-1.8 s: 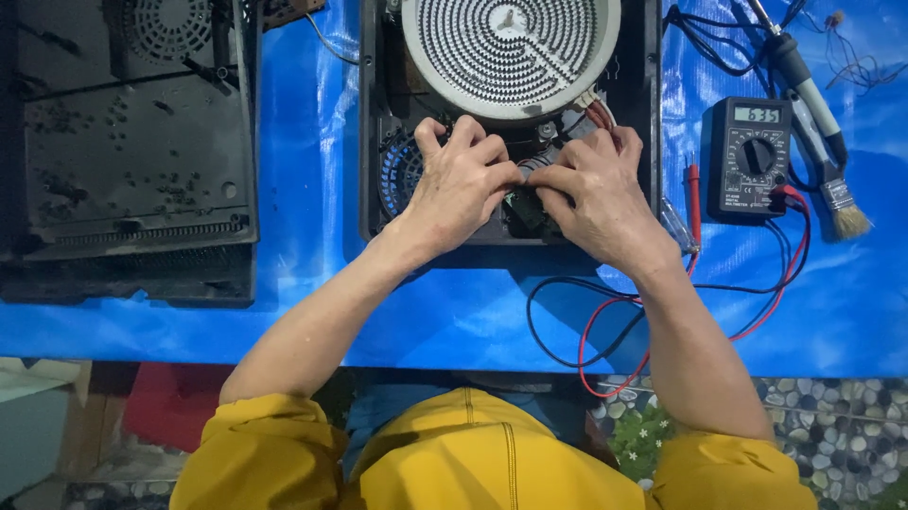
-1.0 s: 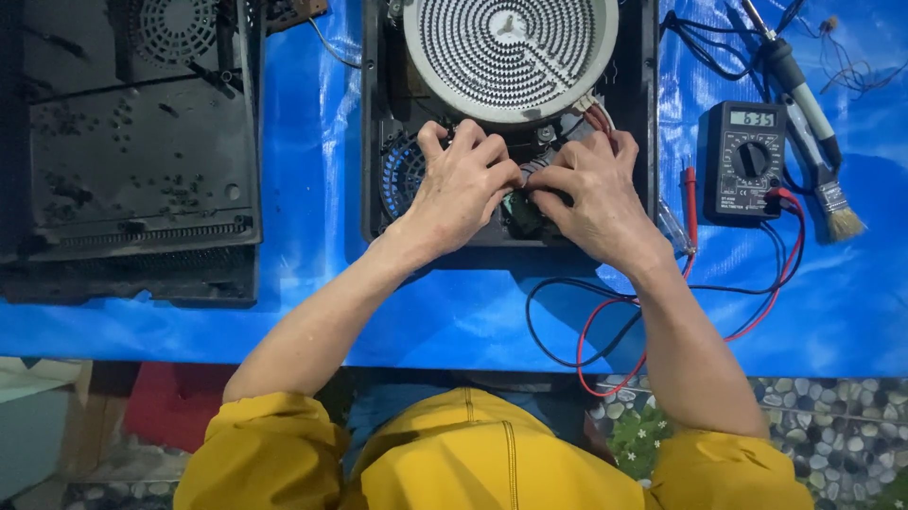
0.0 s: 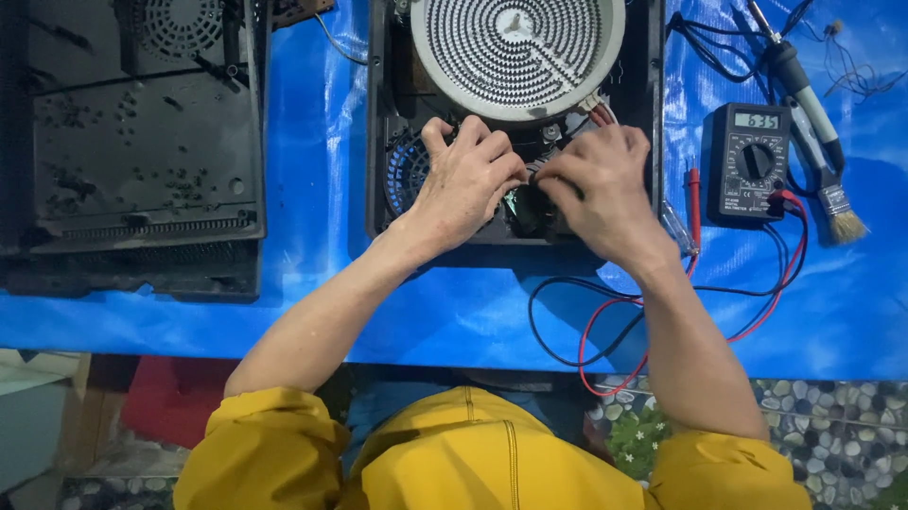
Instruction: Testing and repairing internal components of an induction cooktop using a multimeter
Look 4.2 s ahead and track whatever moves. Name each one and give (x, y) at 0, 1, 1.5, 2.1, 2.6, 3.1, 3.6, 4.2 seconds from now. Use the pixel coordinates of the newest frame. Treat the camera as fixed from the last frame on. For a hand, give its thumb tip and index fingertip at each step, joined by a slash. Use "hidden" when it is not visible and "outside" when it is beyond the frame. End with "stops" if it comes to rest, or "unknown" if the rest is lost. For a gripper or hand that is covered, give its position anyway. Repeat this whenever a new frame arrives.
left hand: (518, 178)/(513, 178) (472, 175)/(472, 174) (466, 146)/(458, 150) (453, 139)/(447, 131) (470, 143)/(466, 142) (500, 168)/(500, 161) (494, 163)/(502, 156) (491, 173)/(498, 191)

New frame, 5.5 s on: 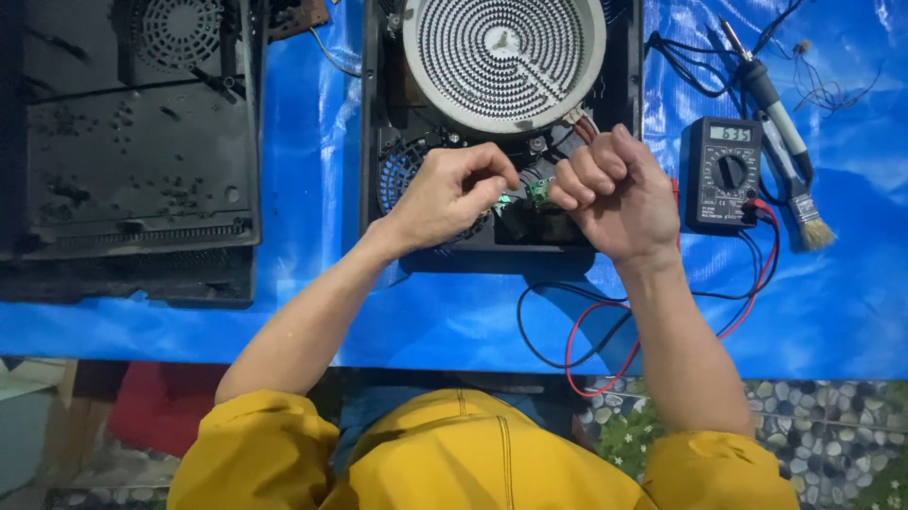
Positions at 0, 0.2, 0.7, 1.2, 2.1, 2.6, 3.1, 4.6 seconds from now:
left hand: (506, 177)/(508, 189) (460, 128)/(444, 192) (537, 208)/(509, 215) (509, 197)/(498, 189) (531, 208)/(519, 201) (531, 207)/(526, 197) (542, 203)/(533, 194) (549, 194)/(540, 190)
right hand: (623, 130)/(624, 177) (619, 126)/(618, 176) (566, 159)/(570, 206) (530, 196)/(536, 189) (549, 205)/(555, 201) (551, 198)/(558, 200) (552, 200)/(558, 199) (558, 200)/(565, 195)

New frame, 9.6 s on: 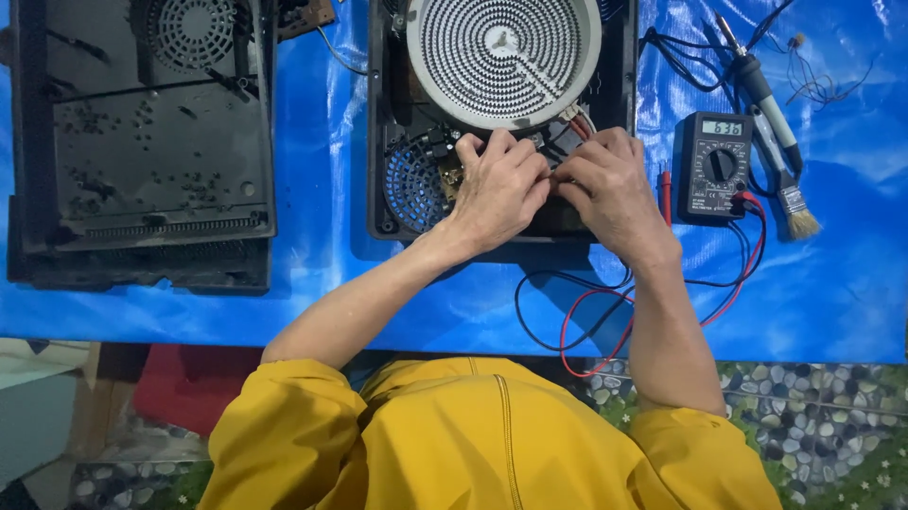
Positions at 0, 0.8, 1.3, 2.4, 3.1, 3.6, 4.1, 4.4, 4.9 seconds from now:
right hand: (552, 187)/(558, 183) (554, 188)/(558, 183) (556, 180)/(566, 179) (552, 184)/(565, 183) (588, 180)/(590, 180) (579, 180)/(578, 183) (568, 183)/(563, 186) (568, 176)/(567, 178) (566, 175)/(572, 176)

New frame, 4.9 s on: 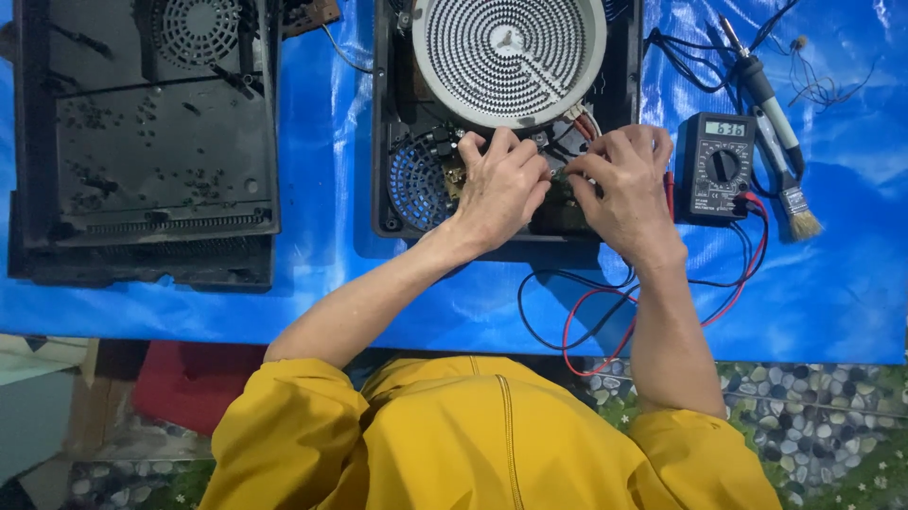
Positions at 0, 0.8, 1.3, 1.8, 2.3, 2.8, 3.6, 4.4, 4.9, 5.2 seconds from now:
left hand: (546, 183)/(539, 182) (545, 186)/(545, 181) (547, 191)/(551, 184) (539, 195)/(542, 195) (538, 197)/(538, 194) (510, 186)/(515, 183) (520, 206)/(527, 200) (524, 206)/(523, 203) (541, 190)/(546, 181) (535, 194)/(544, 188)
right hand: (570, 175)/(576, 176) (577, 182)/(567, 183) (579, 181)/(571, 183) (580, 183)/(569, 188) (579, 182)/(570, 187) (583, 177)/(573, 183) (572, 187)/(563, 188) (565, 191)/(559, 192) (573, 179)/(564, 180) (611, 158)/(597, 166)

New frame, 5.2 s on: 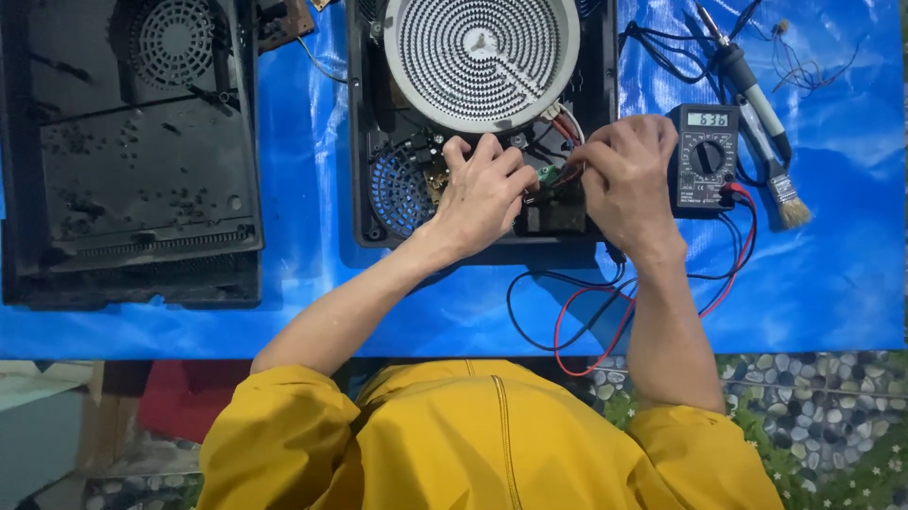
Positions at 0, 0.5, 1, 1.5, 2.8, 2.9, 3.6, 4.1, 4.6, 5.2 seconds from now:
small green circuit board with wires: (548, 174) (547, 175) (547, 175) (546, 178) (531, 182) (531, 182) (525, 186) (524, 187) (518, 187) (517, 190)
left hand: (518, 196)/(526, 190) (518, 194)/(522, 194) (521, 195)/(522, 195) (516, 199)/(517, 197) (519, 201)/(514, 197) (519, 201)/(514, 197) (482, 167)/(480, 158) (493, 180)/(489, 177) (491, 181)/(489, 177) (482, 191)/(475, 187)
right hand: (591, 156)/(578, 165) (587, 166)/(576, 178) (586, 169)/(573, 179) (579, 163)/(569, 177) (551, 188)/(542, 190) (550, 188)/(541, 190) (550, 183)/(545, 190) (540, 180)/(536, 174) (522, 193)/(528, 174) (525, 184)/(535, 172)

